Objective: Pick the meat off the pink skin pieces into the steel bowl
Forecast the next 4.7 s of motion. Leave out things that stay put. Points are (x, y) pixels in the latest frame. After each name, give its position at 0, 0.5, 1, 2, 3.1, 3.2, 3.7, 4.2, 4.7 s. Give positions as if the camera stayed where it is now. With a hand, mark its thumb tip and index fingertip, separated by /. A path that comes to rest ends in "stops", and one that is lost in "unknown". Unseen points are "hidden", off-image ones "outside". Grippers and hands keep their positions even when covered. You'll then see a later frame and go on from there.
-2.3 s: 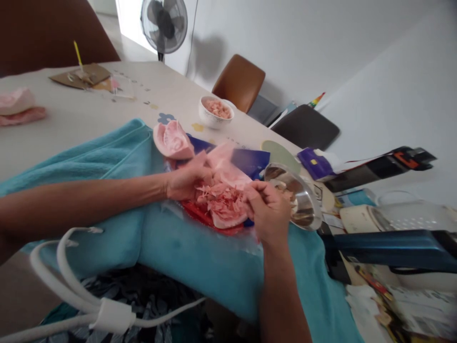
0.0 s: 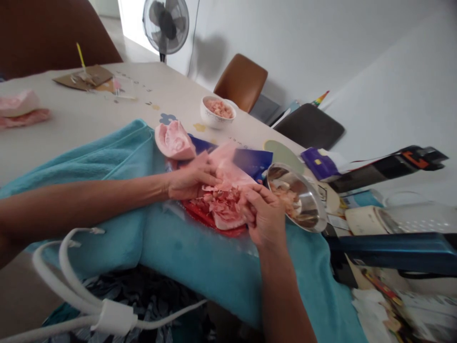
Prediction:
steel bowl: (297, 197) (297, 197) (297, 197) (297, 197) (312, 213) (310, 211) (319, 213) (302, 201) (300, 196)
left hand: (225, 186)/(222, 182) (227, 182)/(222, 177) (216, 169)/(225, 174) (269, 186)/(265, 183) (319, 196)/(331, 218) (324, 200)/(335, 218) (308, 193)/(304, 186) (272, 179)/(283, 174) (185, 130)/(175, 136)

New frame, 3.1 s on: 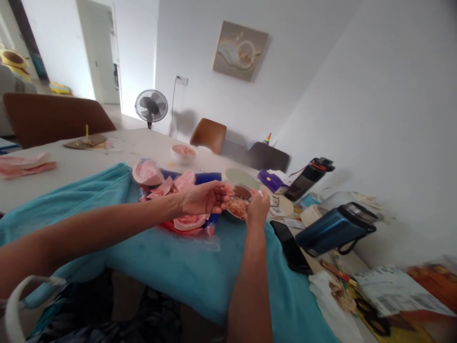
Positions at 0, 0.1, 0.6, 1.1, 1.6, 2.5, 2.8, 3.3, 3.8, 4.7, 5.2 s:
pink pomelo chunk with yellow rind: (147, 173) (147, 173) (147, 173) (147, 173) (152, 175) (159, 182) (158, 174) (187, 183) (191, 197) (193, 192) (172, 200)
steel bowl: (239, 203) (239, 203) (238, 199) (234, 198) (233, 194) (238, 199) stops
left hand: (227, 185)/(229, 193) (227, 186)/(230, 193) (229, 188)/(228, 185) (212, 186)/(219, 182) (155, 164)/(148, 169) (153, 179)/(163, 168) (158, 170)/(164, 160) (188, 189)/(193, 171) (191, 185)/(196, 182) (193, 184)/(197, 191) (180, 187)/(187, 184)
right hand: (251, 193)/(252, 184) (251, 196)/(256, 185) (264, 193)/(256, 197) (253, 196)/(258, 191) (241, 187)/(253, 183) (233, 182)/(227, 188) (233, 183)/(223, 187) (185, 196)/(206, 174) (194, 191)/(202, 187) (179, 194)/(204, 183) (173, 200)/(185, 179)

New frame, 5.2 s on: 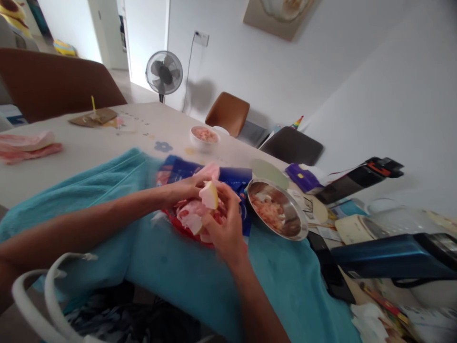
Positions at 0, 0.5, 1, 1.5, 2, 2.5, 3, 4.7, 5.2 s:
pink pomelo chunk with yellow rind: (199, 210) (199, 214) (209, 198) (210, 202) (207, 202) (201, 203) (200, 203) (194, 174) (168, 153)
strip of pink pith and yellow rind: hidden hidden hidden hidden hidden hidden hidden (263, 200) (240, 192)
left hand: (210, 195)/(217, 189) (213, 198)/(226, 195) (212, 214)/(215, 192) (212, 214)/(212, 194) (210, 213)/(209, 192) (203, 215)/(202, 192) (200, 211)/(200, 190) (182, 159)/(195, 160) (159, 135)/(171, 138)
right hand: (202, 212)/(217, 184) (207, 208)/(214, 188) (218, 201)/(223, 195) (221, 207)/(221, 193) (221, 203)/(221, 193) (216, 202)/(216, 188) (219, 201)/(221, 188) (231, 194)/(233, 191) (222, 193)/(225, 191)

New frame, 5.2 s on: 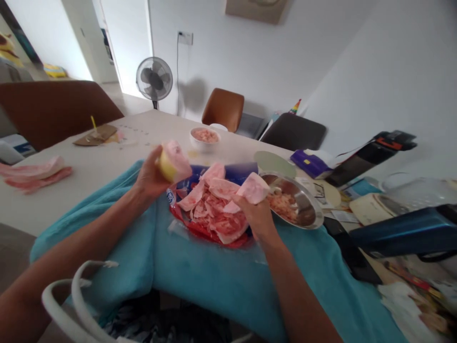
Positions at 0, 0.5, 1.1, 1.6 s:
pink pomelo chunk with yellow rind: (174, 162) (160, 155) (182, 177) (221, 202)
strip of pink pith and yellow rind: (251, 191) (212, 163) (204, 172) (196, 181)
left hand: (163, 146)/(174, 146) (148, 137)/(162, 139) (179, 156)/(191, 160) (233, 195)/(228, 184)
right hand: (232, 194)/(235, 191) (205, 170)/(215, 184) (210, 185)/(210, 198) (250, 193)/(236, 191)

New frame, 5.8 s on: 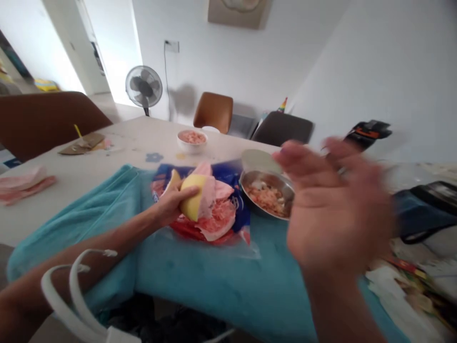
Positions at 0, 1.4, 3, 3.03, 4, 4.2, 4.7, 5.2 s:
pink pomelo chunk with yellow rind: (198, 195) (200, 198) (209, 202) (210, 202) (210, 207) (208, 203) (210, 204) (214, 203)
left hand: (201, 186)/(201, 183) (200, 190)/(206, 179) (215, 224)/(218, 185) (215, 227)/(219, 187) (214, 229)/(213, 191) (213, 225)/(212, 189) (216, 225)/(215, 193) (212, 219)/(218, 187)
right hand: (311, 163)/(295, 147) (209, 200)/(209, 181) (213, 208)/(207, 201) (214, 209)/(209, 203) (220, 199)/(211, 196) (216, 195)/(208, 188) (211, 205)/(205, 190) (210, 206)/(207, 191)

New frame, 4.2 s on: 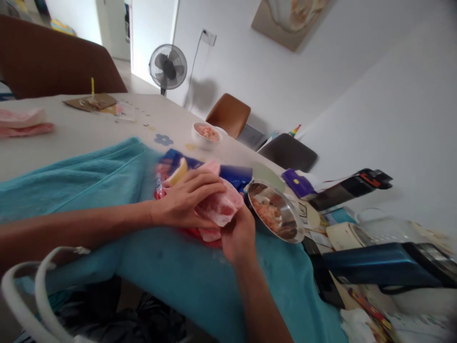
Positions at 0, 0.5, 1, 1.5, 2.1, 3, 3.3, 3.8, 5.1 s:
pink pomelo chunk with yellow rind: (220, 203) (224, 205) (227, 205) (216, 211) (215, 201) (213, 204) (217, 204) (241, 190) (225, 182)
left hand: (220, 227)/(230, 190) (223, 228)/(235, 195) (221, 220)/(238, 190) (210, 221)/(235, 198) (213, 215)/(225, 192) (216, 219)/(224, 190) (221, 224)/(233, 191) (250, 207)/(248, 178) (228, 180)/(233, 174)
right hand: (231, 197)/(223, 187) (225, 206)/(220, 189) (221, 206)/(220, 191) (219, 214)/(214, 194) (217, 214)/(212, 200) (219, 201)/(213, 197) (226, 200)/(216, 193) unknown

